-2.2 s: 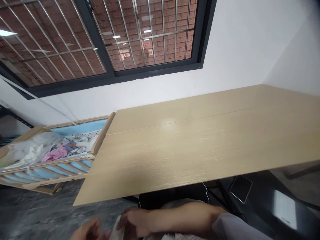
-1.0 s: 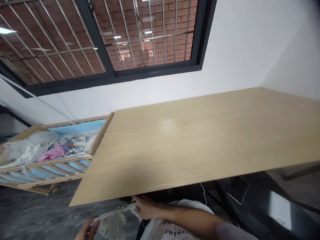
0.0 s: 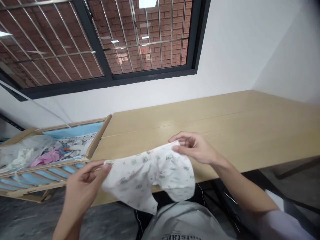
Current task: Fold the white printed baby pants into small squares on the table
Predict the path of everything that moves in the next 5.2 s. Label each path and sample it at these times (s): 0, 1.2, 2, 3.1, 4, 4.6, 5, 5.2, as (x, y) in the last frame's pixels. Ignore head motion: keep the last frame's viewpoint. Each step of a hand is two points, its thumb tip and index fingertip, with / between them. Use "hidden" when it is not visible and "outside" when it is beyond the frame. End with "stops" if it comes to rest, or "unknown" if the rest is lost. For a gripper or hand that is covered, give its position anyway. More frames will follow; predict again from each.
white printed baby pants: (150, 173) (162, 150) (161, 150) (151, 156) (150, 151) (150, 155) stops
left hand: (109, 165)/(107, 164) (147, 128)/(145, 129) (201, 170)/(194, 166) (142, 173)/(143, 180) (159, 193)/(155, 179) (159, 194)/(157, 178) (157, 190)/(155, 178) (147, 185)/(150, 178)
right hand: (173, 150)/(168, 145) (169, 126)/(167, 124) (167, 127)/(169, 126) (145, 128)/(145, 127) (143, 179)/(133, 170) (145, 147)/(141, 140) (147, 139)/(143, 133) (149, 152)/(145, 150)

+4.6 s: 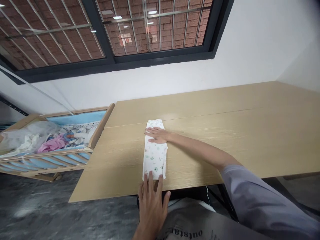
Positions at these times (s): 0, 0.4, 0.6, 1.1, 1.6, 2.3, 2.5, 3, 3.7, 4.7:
white printed baby pants: (155, 149) (156, 149) (155, 149) (160, 157) (159, 143) (158, 137) (158, 136) (157, 136) (158, 137) (163, 141)
left hand: (164, 192)/(162, 176) (161, 188)/(160, 175) (151, 182)/(154, 175) (152, 195)/(161, 192) (152, 161)/(154, 157) (149, 125)/(151, 123) (157, 141)/(155, 134) (163, 158)/(157, 150) (155, 156)/(156, 151) (154, 148)/(155, 147)
right hand: (149, 141)/(145, 133) (151, 132)/(147, 125) (154, 147)/(150, 144) (176, 192)/(166, 187) (174, 155)/(167, 154) (160, 122)/(159, 122) (155, 129)/(152, 120) (151, 150)/(143, 144) (157, 130)/(153, 124) (175, 146)/(173, 147)

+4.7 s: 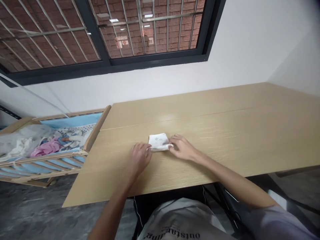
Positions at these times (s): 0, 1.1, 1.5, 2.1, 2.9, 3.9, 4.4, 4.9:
left hand: (149, 149)/(151, 148) (165, 140)/(159, 130) (158, 144)/(152, 133) (152, 145)/(154, 144) (153, 150)/(152, 149) (168, 167)/(164, 156) (167, 166)/(163, 156) (155, 148)/(149, 150)
right hand: (170, 146)/(169, 148) (156, 149)/(153, 134) (162, 148)/(163, 131) (165, 146)/(162, 134) (159, 138)/(157, 135) (160, 157)/(151, 150) (161, 140)/(156, 133) (162, 138)/(162, 136)

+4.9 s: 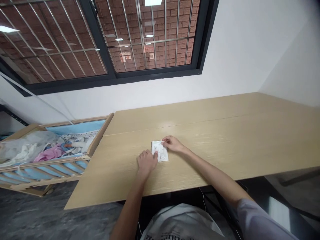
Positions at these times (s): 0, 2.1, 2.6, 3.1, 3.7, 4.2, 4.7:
white printed baby pants: (159, 151) (120, 221) (90, 235) (127, 194) (162, 162) (161, 150) (162, 149)
right hand: (162, 142)/(162, 141) (133, 216)/(127, 211) (119, 233)/(117, 231) (147, 177)/(146, 162) (171, 130)/(172, 130) (171, 125)/(170, 124) (170, 124)/(170, 123)

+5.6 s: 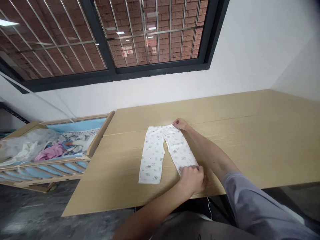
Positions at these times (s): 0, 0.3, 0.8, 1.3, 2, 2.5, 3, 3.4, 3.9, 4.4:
white printed baby pants: (165, 149) (164, 149) (160, 151) (153, 155) stops
left hand: (206, 180)/(199, 173) (201, 176)/(198, 173) (181, 164)/(181, 172) (143, 176)/(145, 186) (138, 172)/(139, 180) (137, 174)/(139, 182) (139, 173)/(139, 182) (138, 174)/(140, 181) (143, 176)/(143, 187) (150, 187)/(143, 180)
right hand: (173, 125)/(174, 125) (173, 126)/(174, 124) (167, 122)/(167, 121) (152, 124)/(152, 123) (150, 133)/(152, 133) (154, 154)/(158, 154) (151, 174)/(157, 171) (150, 170)/(154, 171) (155, 173)/(162, 176) (152, 170)/(155, 171)

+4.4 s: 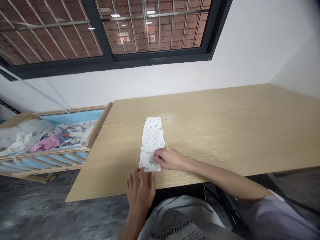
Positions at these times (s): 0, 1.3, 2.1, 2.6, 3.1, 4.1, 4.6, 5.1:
white printed baby pants: (152, 145) (153, 145) (161, 157) (160, 140) (158, 136) stops
left hand: (150, 174)/(144, 168) (155, 182)/(155, 171) (153, 194)/(164, 190) (150, 138)/(153, 137) (151, 122)/(152, 121) (169, 157)/(163, 147) (166, 156)/(161, 145) (150, 151)/(154, 151)
right hand: (153, 159)/(155, 160) (151, 130)/(147, 122) (177, 188)/(169, 186) (167, 137)/(164, 133) (161, 124)/(161, 124) (154, 138)/(148, 132) (156, 128)/(152, 120) (169, 146)/(168, 144)

